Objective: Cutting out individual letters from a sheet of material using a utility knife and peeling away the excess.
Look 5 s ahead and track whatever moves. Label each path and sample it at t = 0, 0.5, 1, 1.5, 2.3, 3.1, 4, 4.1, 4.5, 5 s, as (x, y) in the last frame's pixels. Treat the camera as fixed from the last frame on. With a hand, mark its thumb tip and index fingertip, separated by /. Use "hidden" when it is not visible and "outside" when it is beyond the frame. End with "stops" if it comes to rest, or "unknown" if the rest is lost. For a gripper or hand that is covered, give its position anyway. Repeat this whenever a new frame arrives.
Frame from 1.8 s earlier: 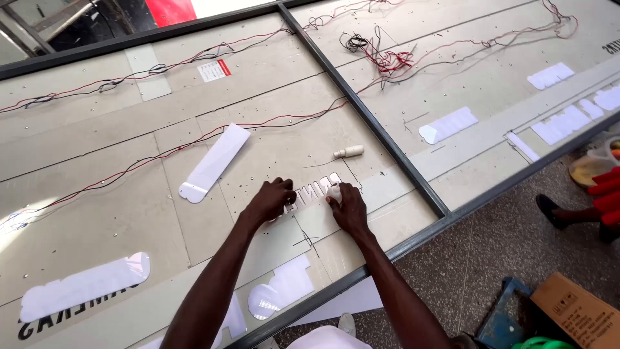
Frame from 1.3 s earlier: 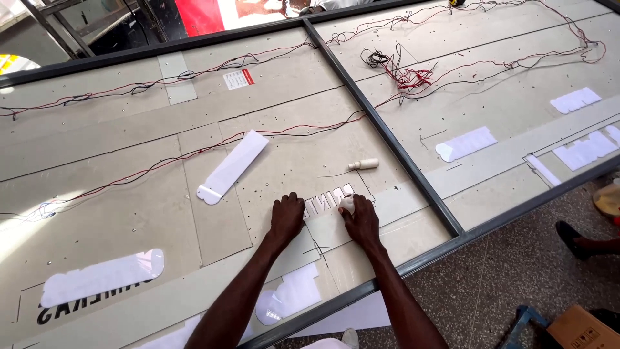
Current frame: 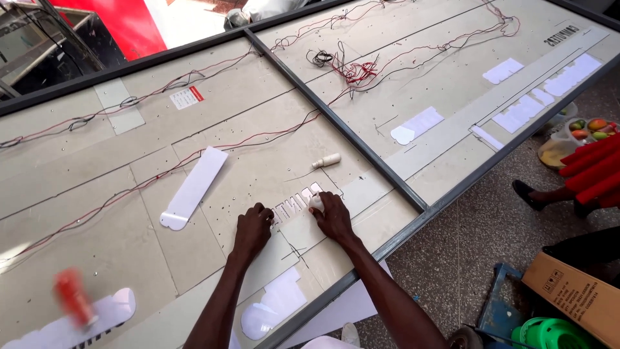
orange utility knife: (74, 297) (74, 297) (240, 209) (249, 231) (258, 248) (221, 278) (288, 231) (284, 225) (279, 212) (274, 204)
squat white glue bottle with nozzle: (316, 202) (315, 203) (316, 203) (280, 176) stops
left hand: (269, 220)/(271, 220) (271, 225)/(273, 220) (244, 221)/(235, 207) (261, 237)/(237, 218) (262, 250)/(255, 243) (219, 253)/(215, 279) (256, 236)/(258, 229) (257, 230)/(260, 221) (265, 230)/(270, 222) (269, 232)/(268, 221)
right hand: (310, 208)/(317, 197) (310, 208)/(317, 197) (312, 208)/(318, 198) (277, 183)/(279, 170) (261, 275)/(266, 241) (208, 311)/(244, 260) (289, 229)/(300, 222) (281, 224)/(289, 215) (277, 219)/(275, 210) (267, 214)/(278, 214)

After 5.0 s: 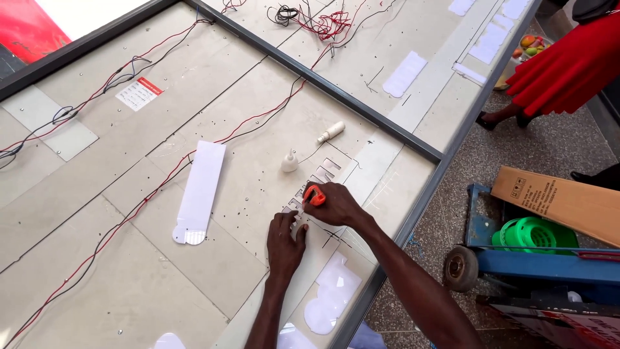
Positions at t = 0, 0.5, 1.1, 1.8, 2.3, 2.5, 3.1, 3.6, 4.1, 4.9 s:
orange utility knife: (314, 196) (316, 198) (308, 189) (315, 190) (312, 191) (311, 197) (325, 199) (314, 189) (310, 191) (298, 188)
left hand: (304, 224)/(298, 213) (293, 220)/(291, 210) (276, 221)/(283, 204) (271, 216)/(276, 201) (286, 218)/(290, 205) (288, 219)/(292, 205) (283, 212)/(286, 194) (281, 213)/(280, 208) (281, 213)/(281, 207) (268, 220)/(275, 206)
right hand: (302, 207)/(311, 203) (300, 204)/(311, 197) (292, 195)/(311, 199) (300, 194)/(307, 192) (297, 193)/(306, 198) (295, 196)/(306, 200) (307, 192)/(311, 196) (294, 190)/(309, 200) (291, 190)/(307, 203) (283, 192)/(299, 196)

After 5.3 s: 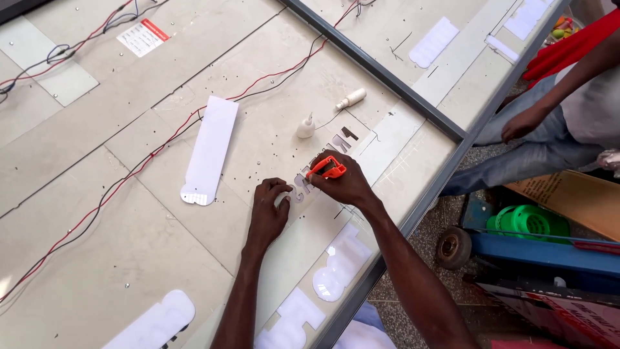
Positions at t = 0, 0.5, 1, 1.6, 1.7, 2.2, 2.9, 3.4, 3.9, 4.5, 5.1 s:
orange utility knife: (326, 169) (318, 177) (325, 170) (319, 164) (316, 164) (315, 171) (302, 160) (299, 169) (305, 170) (313, 164) (322, 158)
left hand: (285, 199)/(292, 192) (282, 195)/(289, 191) (276, 194)/(284, 190) (278, 205)/(284, 200) (276, 205)/(284, 200) (276, 203)/(284, 199) (275, 202)/(279, 195) (273, 201)/(278, 194) (272, 200)/(278, 194) (286, 202)/(289, 192) (290, 196)/(294, 196)
right hand: (313, 178)/(312, 172) (305, 186)/(306, 182) (308, 177)/(306, 171) (301, 181)/(318, 172) (299, 179)/(316, 170) (300, 185)/(313, 180) (290, 176)/(288, 162) (292, 185)/(282, 178) (292, 182)/(291, 174) (300, 172)/(297, 161) (304, 165)/(308, 155)

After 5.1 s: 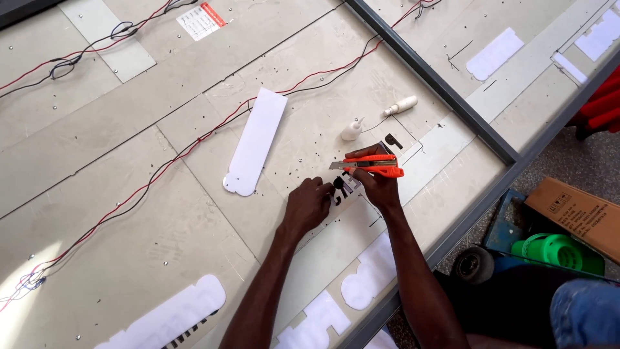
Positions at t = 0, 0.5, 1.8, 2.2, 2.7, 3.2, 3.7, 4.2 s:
orange utility knife: (370, 166) (390, 163) (373, 166) (386, 167) (375, 174) (381, 168) (376, 175) (374, 177)
left hand: (327, 197)/(331, 198) (346, 212)/(342, 187) (351, 196)/(343, 188) (350, 197)/(344, 187) (349, 198)/(349, 191) (348, 197)/(349, 190) (347, 197)/(344, 182) (348, 197)/(342, 182)
right hand: (350, 170)/(355, 160) (372, 161)/(380, 154) (361, 176)/(364, 169) (371, 173)/(372, 166) (363, 181)/(365, 175) (370, 177)/(368, 170) (361, 184)/(357, 174) (358, 186)/(355, 179)

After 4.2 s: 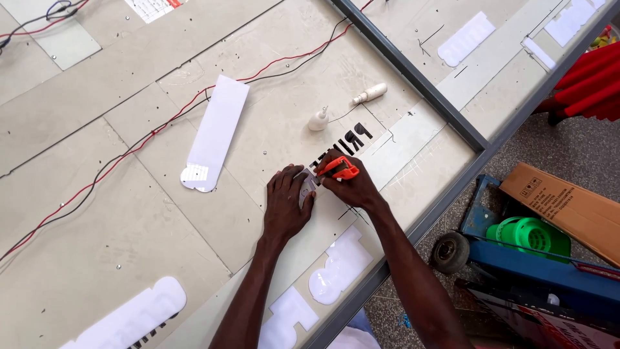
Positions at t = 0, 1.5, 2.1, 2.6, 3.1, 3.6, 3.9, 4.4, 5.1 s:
orange utility knife: (338, 170) (330, 173) (336, 185) (354, 173) (363, 121) (350, 127) (355, 130) (360, 137) (382, 132)
left hand: (314, 191)/(308, 176) (305, 189)/(311, 182) (305, 190)/(312, 182) (306, 185)/(306, 172) (316, 152)/(316, 149) (313, 154)/(313, 152) (312, 154)/(313, 154) (319, 157)/(318, 154) (335, 168)/(327, 148)
right hand: (321, 180)/(318, 172) (311, 179)/(328, 178) (317, 189)/(329, 184) (339, 175)/(344, 171) (348, 130)/(358, 137) (342, 142)/(352, 142) (340, 135)/(351, 142) (344, 146)/(348, 140) (359, 132)/(360, 136)

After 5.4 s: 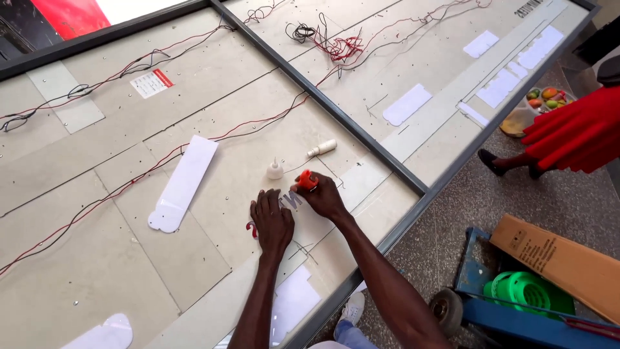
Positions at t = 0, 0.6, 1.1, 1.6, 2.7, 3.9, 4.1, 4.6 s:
orange utility knife: (306, 181) (305, 184) (319, 189) (310, 183) (352, 175) (356, 158) stops
squat white glue bottle with nozzle: (275, 171) (275, 171) (275, 171) (275, 171) (275, 171) (340, 177) (312, 194) (335, 208)
long white acrylic strip with one square end: (183, 183) (183, 183) (183, 183) (183, 183) (183, 183) (183, 183) (191, 182) (294, 195)
left hand: (282, 210)/(279, 191) (287, 211)/(294, 201) (288, 212)/(294, 198) (285, 207)/(285, 199) (286, 221)/(270, 201) (222, 217)/(211, 205) (200, 212)/(159, 199) (279, 233)/(257, 202)
right hand: (292, 189)/(297, 180) (292, 192)/(300, 192) (304, 195)/(304, 189) (295, 190)/(300, 184) (350, 186)/(341, 168) (332, 179)/(335, 171) (306, 199)/(306, 189) (335, 206)/(332, 197)

